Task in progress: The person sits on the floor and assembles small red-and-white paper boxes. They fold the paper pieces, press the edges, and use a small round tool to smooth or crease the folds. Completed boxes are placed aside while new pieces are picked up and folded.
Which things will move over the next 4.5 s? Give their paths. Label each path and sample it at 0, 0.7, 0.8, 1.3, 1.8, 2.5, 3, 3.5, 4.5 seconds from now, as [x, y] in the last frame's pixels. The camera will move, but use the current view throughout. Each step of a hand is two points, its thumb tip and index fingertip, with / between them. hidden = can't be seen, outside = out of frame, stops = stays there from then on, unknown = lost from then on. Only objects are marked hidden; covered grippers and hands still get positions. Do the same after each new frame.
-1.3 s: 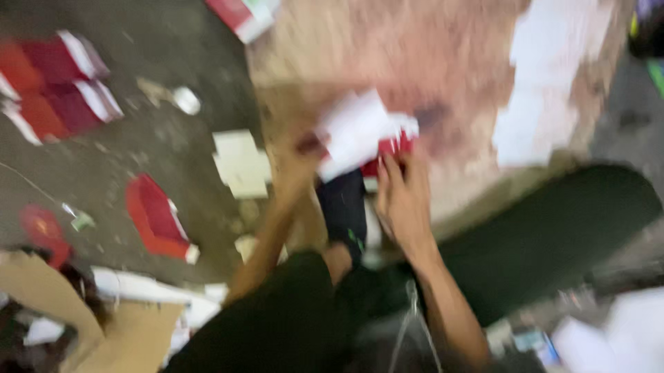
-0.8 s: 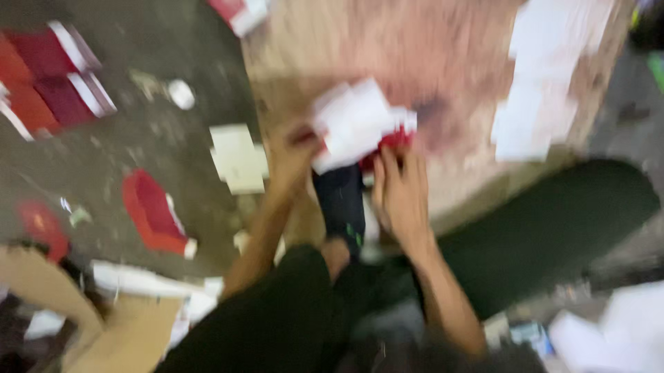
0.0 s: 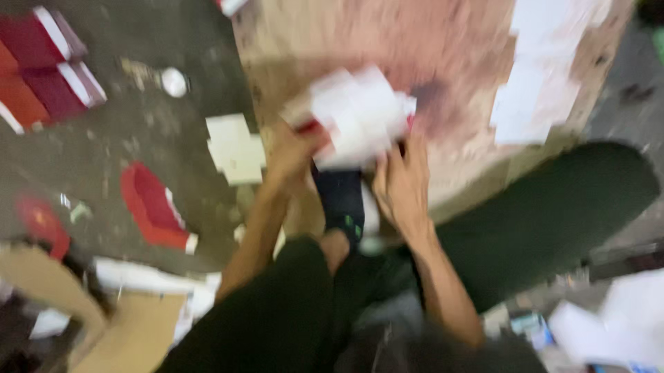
stack of red-and-white paper box blanks: [356, 117] [351, 105] [351, 87] [339, 90] [347, 100] [365, 117] [367, 121] [369, 126] [352, 106]
left hand: [340, 137]/[332, 119] [311, 106]/[299, 91] [310, 118]/[300, 102] [339, 145]/[334, 132] [350, 154]/[339, 144] [343, 116]/[325, 95] [339, 113]/[317, 101] [345, 115]/[327, 109] [349, 132]/[335, 128]
right hand: [382, 166]/[389, 155] [411, 221]/[392, 200] [389, 238]/[378, 214] [373, 158]/[376, 143] [380, 168]/[385, 151] [381, 147]/[388, 123] [373, 144]/[386, 121] [376, 142]/[380, 118] [372, 166]/[381, 149]

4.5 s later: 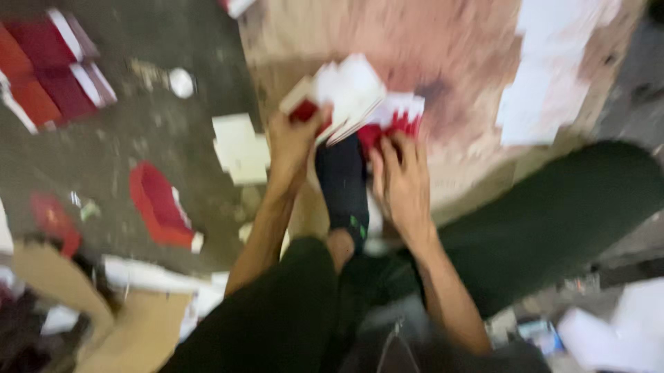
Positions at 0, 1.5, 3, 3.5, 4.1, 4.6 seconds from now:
stack of red-and-white paper box blanks: [356, 107] [373, 124] [408, 114] [376, 134] [402, 122] [384, 103]
left hand: [353, 133]/[339, 129] [372, 135]/[373, 103] [323, 110]/[312, 93] [375, 141]/[379, 128] [410, 144]/[402, 45] [395, 150]/[388, 78]
right hand: [375, 166]/[384, 150] [383, 127]/[383, 92] [392, 145]/[420, 90] [399, 134]/[405, 111] [451, 89]/[449, 34] [457, 146]/[437, 72]

